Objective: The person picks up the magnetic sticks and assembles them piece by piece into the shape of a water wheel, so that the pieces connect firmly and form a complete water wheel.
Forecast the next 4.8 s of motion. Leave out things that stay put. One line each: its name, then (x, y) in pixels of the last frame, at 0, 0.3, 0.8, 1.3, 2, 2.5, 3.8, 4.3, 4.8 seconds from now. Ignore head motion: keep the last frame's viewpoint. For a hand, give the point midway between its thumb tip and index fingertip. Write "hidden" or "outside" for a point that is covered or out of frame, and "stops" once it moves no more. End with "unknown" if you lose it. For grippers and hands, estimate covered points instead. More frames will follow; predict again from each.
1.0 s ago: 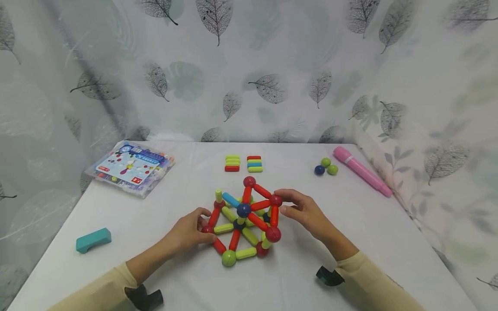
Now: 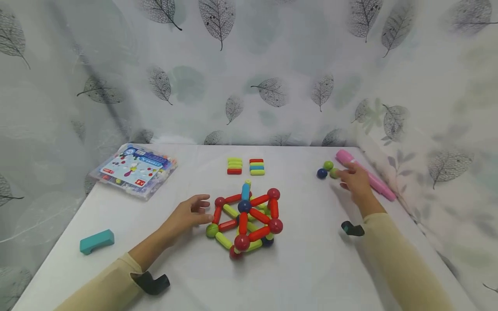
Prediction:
green magnetic ball: (335, 173) (334, 173) (338, 169) (283, 178) (260, 182) stops
lime green magnetic stick: (258, 173) (258, 173) (258, 173) (258, 173) (258, 173) (258, 173) (267, 177) (269, 188) (266, 191)
left hand: (214, 206) (214, 215) (219, 218) (221, 209) (222, 206) (220, 207) (219, 218) stops
right hand: (338, 168) (340, 169) (337, 167) (285, 176) (262, 181) (264, 174) (273, 182) (275, 193) (274, 197)

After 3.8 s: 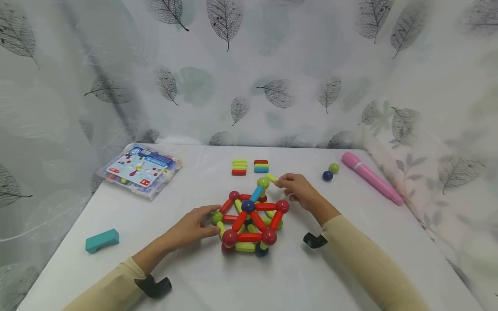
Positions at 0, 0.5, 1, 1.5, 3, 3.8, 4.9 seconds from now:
lime green magnetic stick: (272, 179) (274, 190) (271, 193) (272, 194) (281, 243) stops
left hand: (223, 220) (225, 219) (226, 220) (223, 221) (229, 218) (220, 190) (224, 197)
right hand: (278, 184) (281, 195) (279, 199) (280, 191) (273, 187) (291, 206) (287, 192)

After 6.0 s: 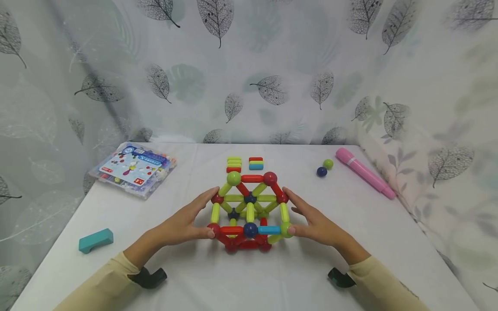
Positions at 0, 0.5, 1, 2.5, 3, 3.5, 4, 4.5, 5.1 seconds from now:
light blue magnetic stick: (256, 167) (256, 167) (256, 167) (288, 170) (291, 190) (264, 215) (258, 221) stops
dark blue magnetic ball: (321, 171) (321, 171) (321, 171) (321, 171) (321, 171) (321, 171) (321, 171) (322, 171) (300, 176)
right hand: (287, 208) (287, 207) (272, 166) (290, 173) (290, 195) (263, 218) (267, 211) (322, 168) (302, 176)

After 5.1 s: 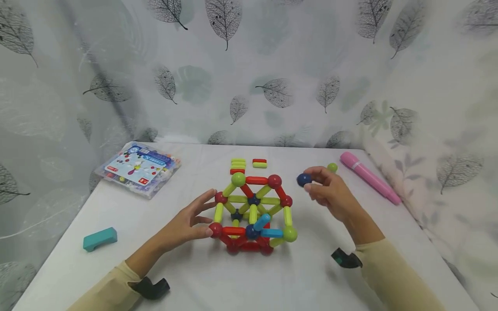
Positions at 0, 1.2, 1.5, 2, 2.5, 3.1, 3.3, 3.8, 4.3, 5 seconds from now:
dark blue magnetic ball: (304, 180) (273, 211) stops
lime green magnetic stick: (260, 165) (260, 165) (260, 165) (260, 165) (259, 167) (279, 159) (298, 173) (288, 215) (285, 225) (285, 227)
left hand: (218, 210) (218, 211) (217, 211) (220, 210) (219, 209) (219, 210) (219, 210) (219, 211) (219, 210) (222, 170)
right hand: (306, 180) (277, 209) (282, 204) (279, 162) (265, 168) (284, 162) (301, 177) (293, 217) (288, 228) (298, 220)

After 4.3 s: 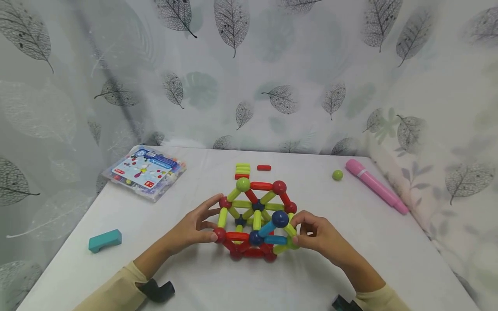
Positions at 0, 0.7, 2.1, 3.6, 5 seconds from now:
red magnetic stick: (242, 176) (242, 176) (241, 176) (245, 230) (245, 231)
left hand: (224, 214) (227, 174) (238, 178) (244, 227) (223, 213)
right hand: (293, 234) (303, 226) (306, 228) (306, 230) (336, 168)

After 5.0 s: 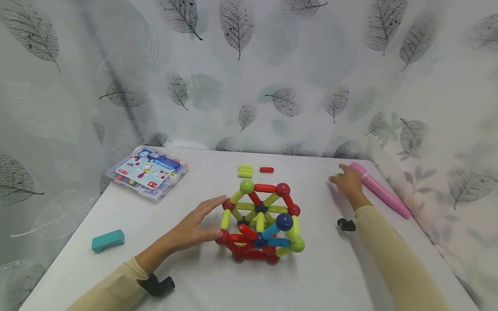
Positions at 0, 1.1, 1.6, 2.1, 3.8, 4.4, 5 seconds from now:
magnetic stick-and-ball water wheel: (261, 222) hidden hidden (261, 222) (276, 226) stops
green magnetic ball: (338, 176) hidden hidden hidden hidden hidden (243, 221)
right hand: (338, 171) (283, 188) unknown

